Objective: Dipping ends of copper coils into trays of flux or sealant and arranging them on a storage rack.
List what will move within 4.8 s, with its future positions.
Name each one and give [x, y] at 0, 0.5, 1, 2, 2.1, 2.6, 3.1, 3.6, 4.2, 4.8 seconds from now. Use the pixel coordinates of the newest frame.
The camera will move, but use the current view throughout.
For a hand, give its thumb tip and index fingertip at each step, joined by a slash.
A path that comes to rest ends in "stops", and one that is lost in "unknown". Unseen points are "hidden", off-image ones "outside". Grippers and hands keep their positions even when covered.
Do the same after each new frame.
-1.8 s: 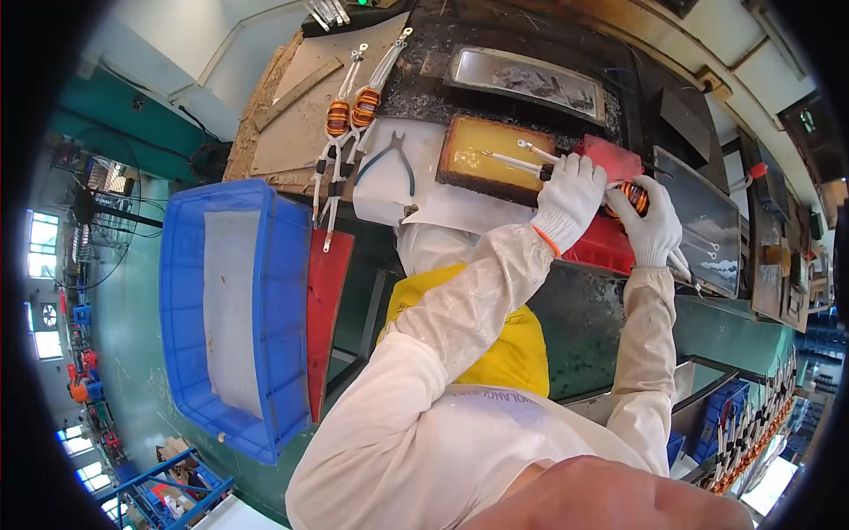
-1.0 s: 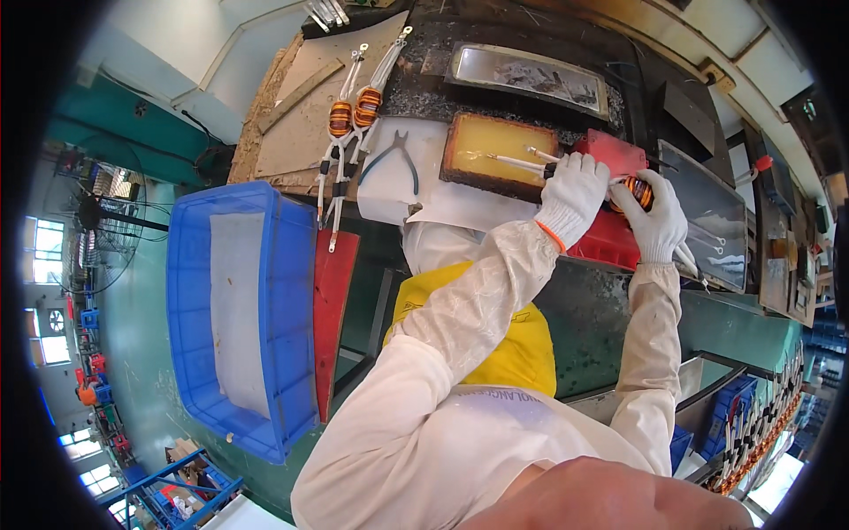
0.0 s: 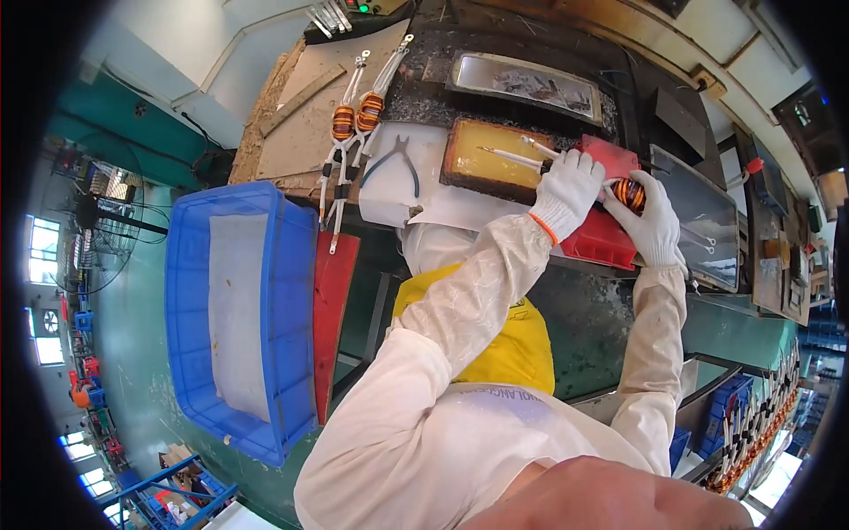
copper coil with white leads: [627, 195] [626, 164] [619, 150] [609, 159] stops
left hand: [590, 183]/[589, 175] [575, 297]/[585, 288] [541, 265]/[557, 267] stops
right hand: [614, 197]/[636, 176] [608, 168]/[637, 152] [607, 152]/[626, 122] [600, 138]/[591, 118] [600, 138]/[592, 119] [594, 139]/[588, 121] [595, 133]/[587, 119] stops

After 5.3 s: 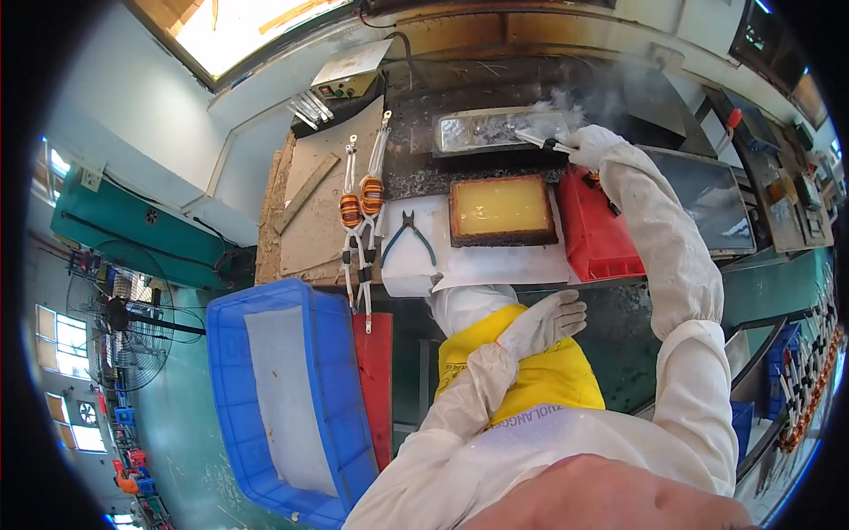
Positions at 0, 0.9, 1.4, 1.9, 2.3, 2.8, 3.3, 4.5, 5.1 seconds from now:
copper coil with white leads: [593, 178] [594, 177] [601, 164] [633, 188] [639, 220] [639, 230] [637, 228] [635, 219] [687, 267]
left hand: [559, 298]/[574, 297] [559, 298]/[575, 297] [558, 299]/[575, 297] [559, 298]/[575, 296] [557, 301]/[573, 297] [558, 299]/[572, 295] [558, 301]/[572, 296] [604, 216]/[597, 179] [659, 277]/[663, 250]
right hand: [570, 155]/[564, 145] [574, 153]/[565, 143] [595, 172]/[598, 143] [622, 196]/[644, 165] [628, 231]/[661, 208] [625, 240]/[662, 219] [623, 241]/[659, 217] [627, 237]/[655, 205] [680, 271]/[705, 250]

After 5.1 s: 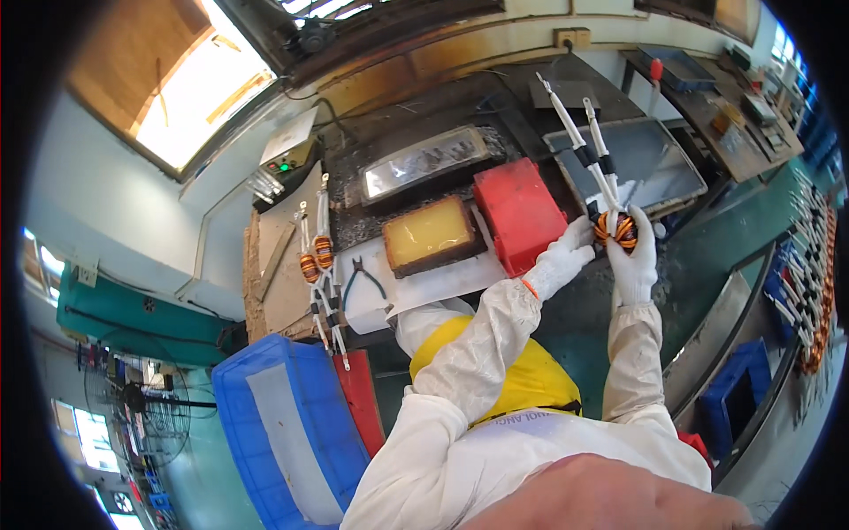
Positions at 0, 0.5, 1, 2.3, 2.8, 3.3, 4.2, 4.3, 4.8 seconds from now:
copper coil with white leads: [616, 231] [669, 257] [678, 259] [783, 425] [792, 422] [810, 379] [812, 380] hidden hidden
left hand: [587, 250]/[588, 223] [571, 318]/[586, 313] [540, 305]/[555, 301] [536, 306]/[552, 303] [536, 306]/[551, 304] [533, 305]/[546, 302] [537, 305]/[551, 302] [542, 303]/[557, 301] [441, 296]/[452, 288]
right hand: [611, 237]/[630, 208] [669, 268]/[675, 240] [680, 271]/[685, 243] [780, 437]/[798, 421] [791, 404]/[801, 424] [805, 363]/[815, 380] [800, 372]/[802, 373] [792, 371]/[797, 373] [690, 362]/[696, 358]

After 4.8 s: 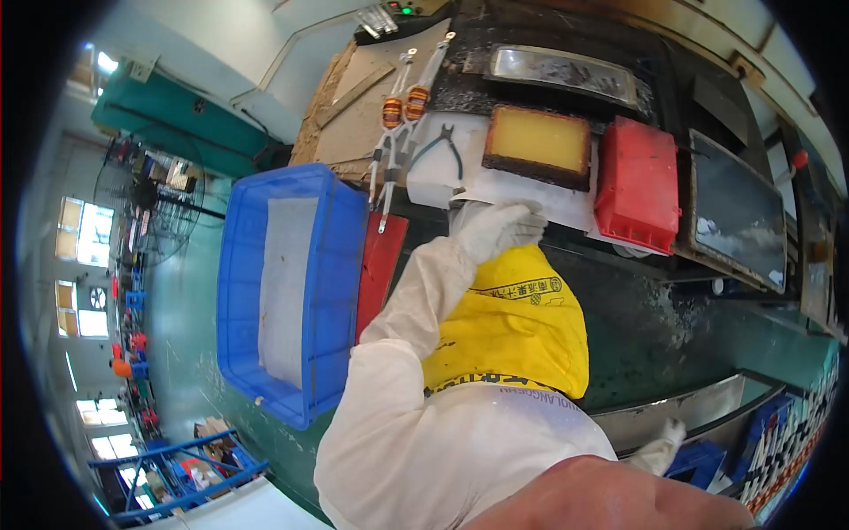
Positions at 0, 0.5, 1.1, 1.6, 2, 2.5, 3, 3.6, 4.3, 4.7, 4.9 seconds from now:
copper coil with white leads: [393, 113] [393, 113] [399, 110] [377, 103] [421, 129] [522, 282] [539, 269] [528, 264] [529, 276] [541, 275] [569, 259]
left hand: [524, 209]/[538, 208] [406, 145]/[404, 138] [411, 118]/[386, 103] [392, 112]/[367, 102] [430, 155]/[415, 116] [516, 298]/[533, 273] [475, 284]/[484, 279] [403, 253]/[415, 240] [432, 223]/[465, 238] [460, 232]/[496, 236] [472, 233]/[505, 233]
right hand: [669, 422]/[674, 424] [587, 360]/[591, 358] [594, 362]/[599, 361] [597, 370]/[605, 368] [610, 324]/[615, 312] [524, 300]/[524, 255] [535, 287]/[551, 248] [535, 286]/[551, 244] [534, 298]/[539, 256] [548, 289]/[548, 252] [581, 274]/[579, 238]

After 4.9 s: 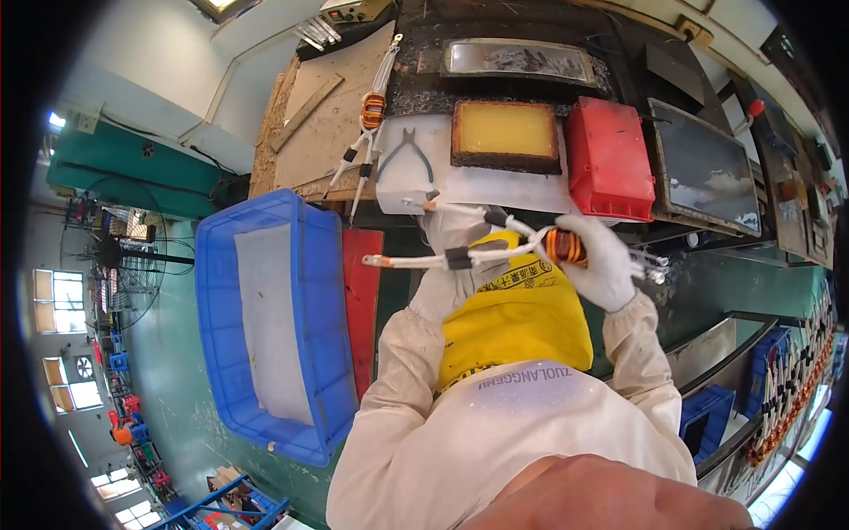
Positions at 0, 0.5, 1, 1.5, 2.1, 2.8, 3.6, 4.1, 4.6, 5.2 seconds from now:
copper coil with white leads: [564, 246] [638, 154] [632, 144] [632, 145] [631, 146] [630, 145] [616, 112] [610, 103] stops
left hand: [457, 236]/[488, 230] [492, 251]/[512, 246] [600, 160]/[607, 130] [594, 141]/[592, 133] [596, 142]/[592, 133] [577, 163]/[580, 152] [561, 88]/[573, 88] [571, 97]/[563, 87] [595, 93]/[597, 84] [597, 93]/[599, 86]
right hand: [573, 257]/[567, 224] [643, 168]/[644, 132] [642, 160]/[638, 126] [640, 159]/[637, 126] [640, 160]/[637, 126] [642, 161]/[636, 123] [626, 127]/[626, 95] [619, 119]/[622, 90] stops

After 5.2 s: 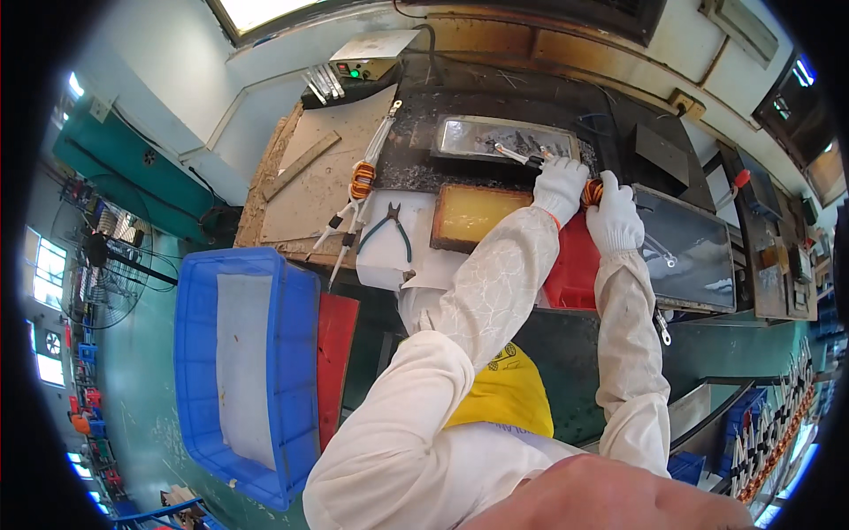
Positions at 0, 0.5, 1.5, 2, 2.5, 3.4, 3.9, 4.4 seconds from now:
copper coil with white leads: [592, 192] [593, 193] [593, 192] [593, 192] [591, 194] [592, 192] [596, 202] [604, 217]
left hand: [579, 182]/[582, 175] [580, 183]/[582, 177] [579, 181]/[582, 176] [579, 182]/[582, 176] [578, 184]/[582, 176] [578, 181]/[581, 176] [584, 189]/[586, 183] [593, 203]/[598, 196]
right hand: [597, 209]/[606, 179] [597, 209]/[606, 179] [595, 209]/[607, 178] [596, 208]/[607, 178] [596, 209]/[607, 179] [596, 208]/[606, 178] [599, 218]/[610, 187] [605, 234]/[618, 203]

